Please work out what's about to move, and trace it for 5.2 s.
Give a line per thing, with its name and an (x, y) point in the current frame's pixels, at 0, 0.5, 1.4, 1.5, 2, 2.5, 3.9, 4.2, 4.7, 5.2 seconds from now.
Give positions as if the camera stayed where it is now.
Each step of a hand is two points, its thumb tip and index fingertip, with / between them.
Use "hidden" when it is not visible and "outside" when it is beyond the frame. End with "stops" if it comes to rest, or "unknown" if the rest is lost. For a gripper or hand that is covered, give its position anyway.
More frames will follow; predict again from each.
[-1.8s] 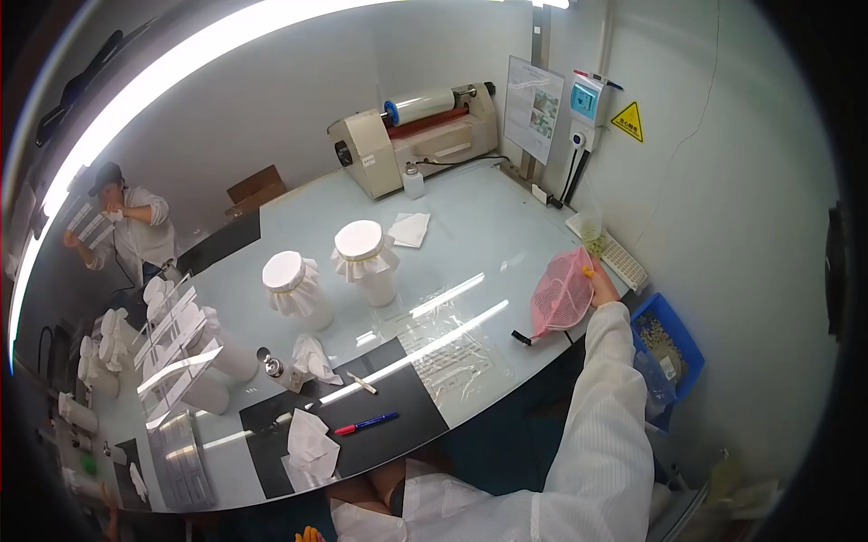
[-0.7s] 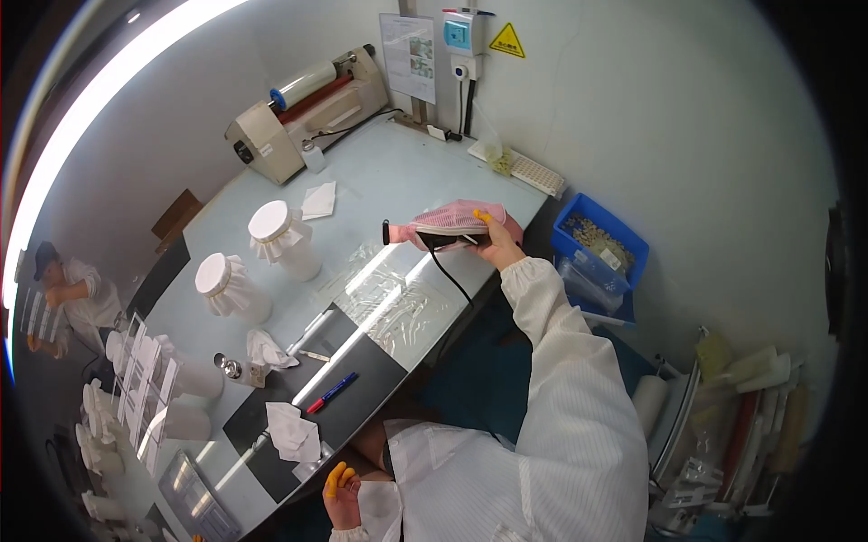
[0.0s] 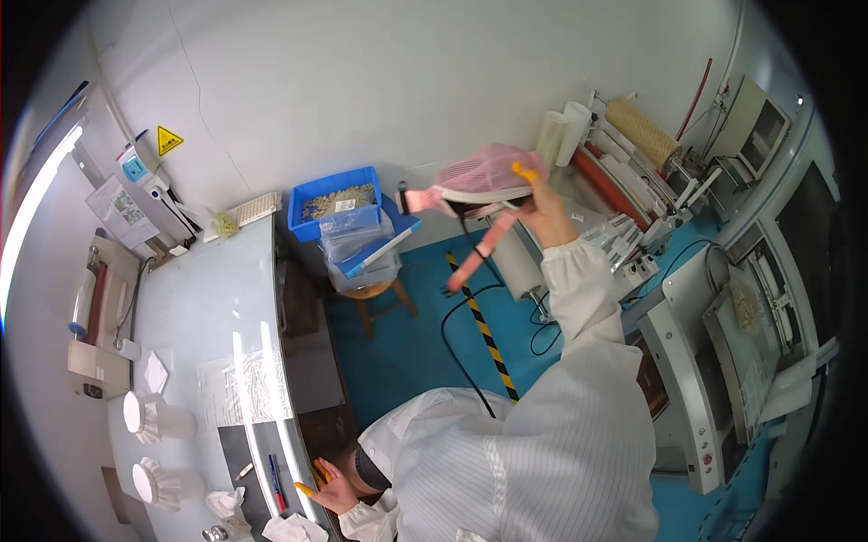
pink mesh zip pouch: (486, 179) (537, 169) (293, 416) (291, 427) (289, 450) (284, 442) (250, 400) (242, 393) (245, 372) (243, 373)
left hand: (298, 481)/(306, 465) (302, 487)/(308, 477) (279, 442)/(282, 414) (285, 447)/(289, 421) (291, 457)/(296, 436) (288, 444)/(287, 425) (230, 412)/(243, 400) (224, 426)/(234, 415) (253, 421)/(264, 421) (238, 420)/(244, 416)
right hand: (517, 167)/(513, 161) (566, 159)/(563, 160) (268, 405)/(265, 395) (268, 418)/(266, 409) (263, 430)/(258, 429) (288, 451)/(245, 430) (225, 359)/(233, 366) (231, 344)/(232, 352) (246, 326)/(245, 331) (244, 322)/(244, 328)

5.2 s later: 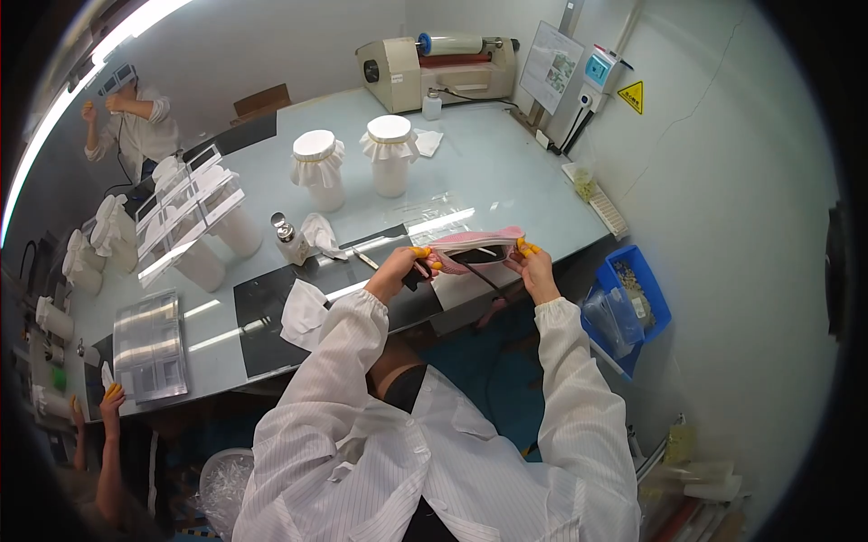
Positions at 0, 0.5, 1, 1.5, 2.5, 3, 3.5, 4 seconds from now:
black electronic box with cable: (475, 255) (475, 255) (475, 255) (475, 255) (459, 231) (456, 232) (450, 237) (446, 233)
left hand: (426, 252)/(433, 258) (411, 251)/(410, 248) (482, 244)/(478, 240) (448, 245)/(443, 233) (446, 257)/(447, 252) (442, 255)/(441, 249) (440, 257)/(443, 251) (439, 262)/(445, 254)
right hand: (523, 242)/(515, 241) (506, 229)/(504, 227) (498, 226)/(496, 223) (494, 220)/(489, 215) (490, 216)/(487, 211) (491, 219)/(487, 215) (478, 236)/(472, 229) (460, 236)/(456, 223)

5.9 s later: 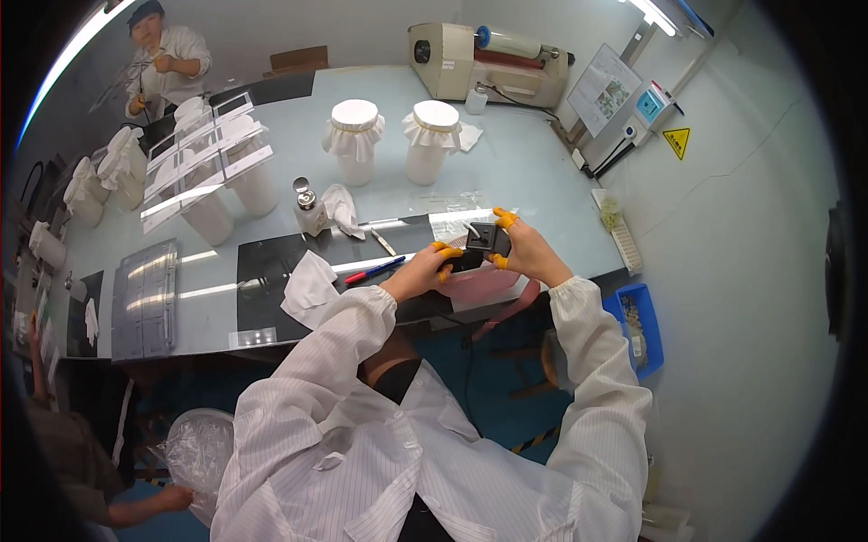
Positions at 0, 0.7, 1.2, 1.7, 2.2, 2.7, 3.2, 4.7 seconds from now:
pink mesh zip pouch: (477, 280) (477, 280) (477, 280) (477, 280) (477, 280) (477, 280) (477, 280) (495, 276)
black electronic box with cable: (464, 259) (454, 252) (466, 230) (451, 219) (448, 220) (449, 215) (452, 218) (488, 264)
dark gray power bank: (488, 240) (494, 254) (478, 264) (468, 258) (465, 262) (474, 263) (474, 263) hidden
left hand: (450, 270)/(459, 252) (446, 257)/(450, 242) (452, 239)/(454, 222) (439, 229)/(442, 211) (436, 225)/(440, 207) (438, 230)/(445, 210) (447, 249)/(460, 228) (476, 270)/(486, 252)
right hand: (497, 258)/(499, 224) (508, 269)/(505, 244) (495, 278)/(493, 253) (472, 273)/(484, 246) (465, 280)/(474, 259) (480, 237)/(482, 229) (462, 206)/(455, 209) (512, 249)/(510, 247)

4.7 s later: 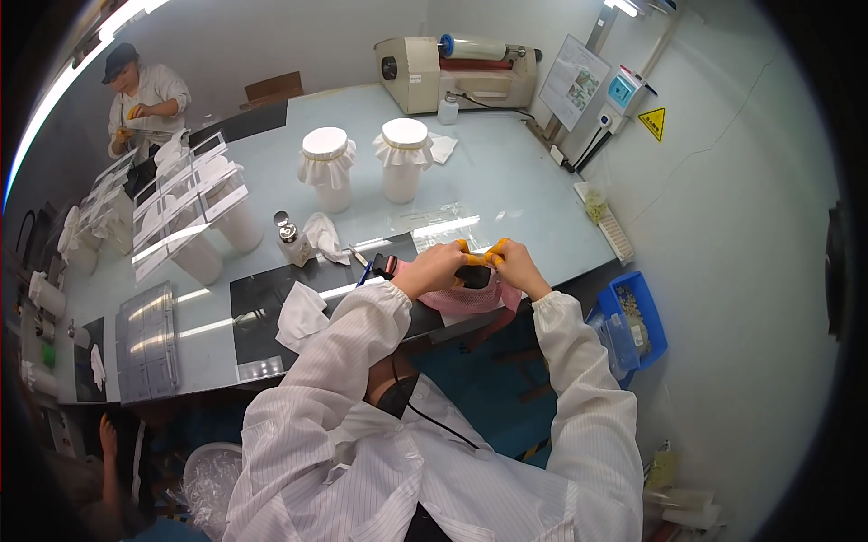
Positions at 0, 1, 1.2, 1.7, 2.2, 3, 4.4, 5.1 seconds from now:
left hand: (459, 281)/(467, 262) (458, 275)/(465, 255) (458, 273)/(463, 257) (459, 269)/(472, 255) (425, 261)/(422, 254) (468, 282)/(478, 259) (492, 274)/(492, 250) (487, 258)/(484, 252)
right hand: (494, 256)/(492, 254) (487, 290)/(486, 278) (499, 281)/(501, 270) (490, 272)/(487, 266) (490, 274)/(489, 270) (492, 280)/(491, 268) (496, 251)/(497, 261) (498, 266)/(497, 257)

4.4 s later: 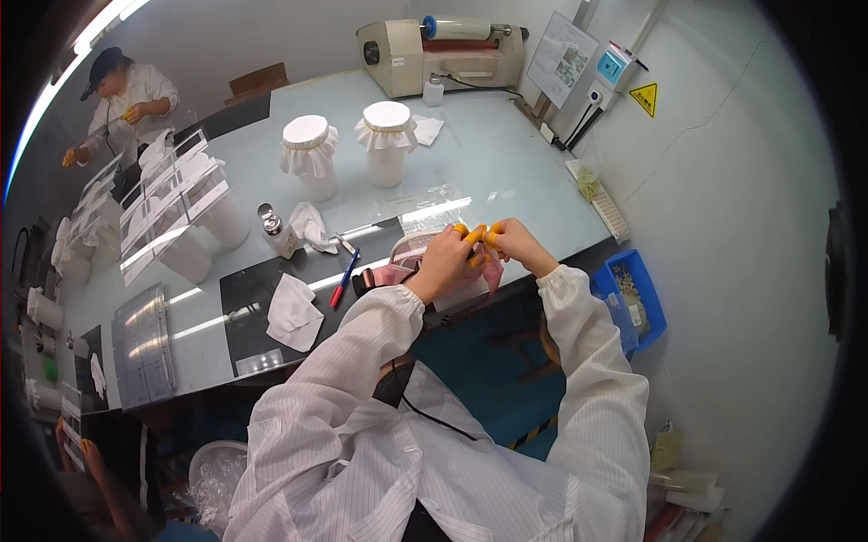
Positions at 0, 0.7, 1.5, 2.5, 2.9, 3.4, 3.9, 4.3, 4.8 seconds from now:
pink mesh zip pouch: (441, 263) (446, 266) (454, 269) (447, 269) (450, 271) (450, 271) (440, 270) (436, 275) (437, 280)
left hand: (482, 258)/(482, 233) (476, 242)/(473, 235) (468, 243)/(463, 235) (428, 244)/(430, 235) (429, 259)/(438, 239) (422, 274)/(432, 256) (418, 262)/(424, 240) (425, 263)/(430, 240) (423, 272)/(437, 257)
right hand: (486, 234)/(487, 244) (488, 249)/(487, 240) (494, 251)/(492, 243) (497, 248)/(496, 241) (498, 250)/(496, 242) (499, 256)/(496, 245) (474, 266)/(464, 251) (467, 267)/(463, 256) (459, 276)/(455, 263)

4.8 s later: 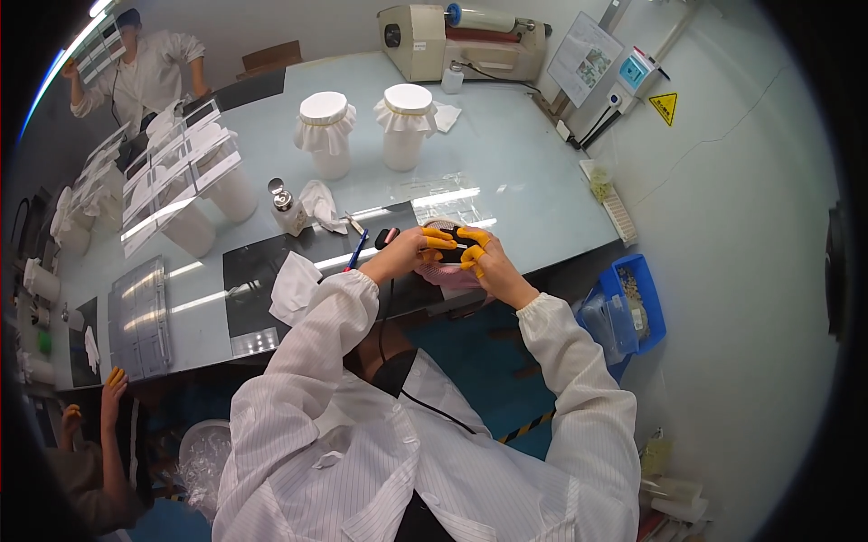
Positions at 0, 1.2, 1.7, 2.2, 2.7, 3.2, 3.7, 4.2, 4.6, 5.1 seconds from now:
pink mesh zip pouch: (448, 268) (457, 274) (451, 278) (441, 281) (452, 280) (453, 280) (464, 273) (470, 280) (466, 275) (445, 272)
black electronic box with cable: (453, 247) (453, 251) (442, 255) (441, 264) (445, 263) (448, 264) hidden hidden hidden hidden
left hand: (434, 259)/(449, 245) (423, 279)/(443, 253) (415, 284)/(429, 252) (418, 286)/(436, 252) (428, 291)/(432, 281) (435, 283)/(441, 276) (438, 279)/(443, 272) (466, 283)/(480, 261) (481, 286)/(490, 270) (497, 283)/(505, 269)
right hand: (470, 265)/(468, 252) (457, 270)/(451, 221) (451, 273)/(439, 224) (448, 281)/(447, 230) (450, 280)/(447, 236) (453, 277)/(448, 246) (493, 278)/(492, 259) (498, 280)/(500, 264) (504, 283)/(510, 271) (508, 281)/(511, 279)

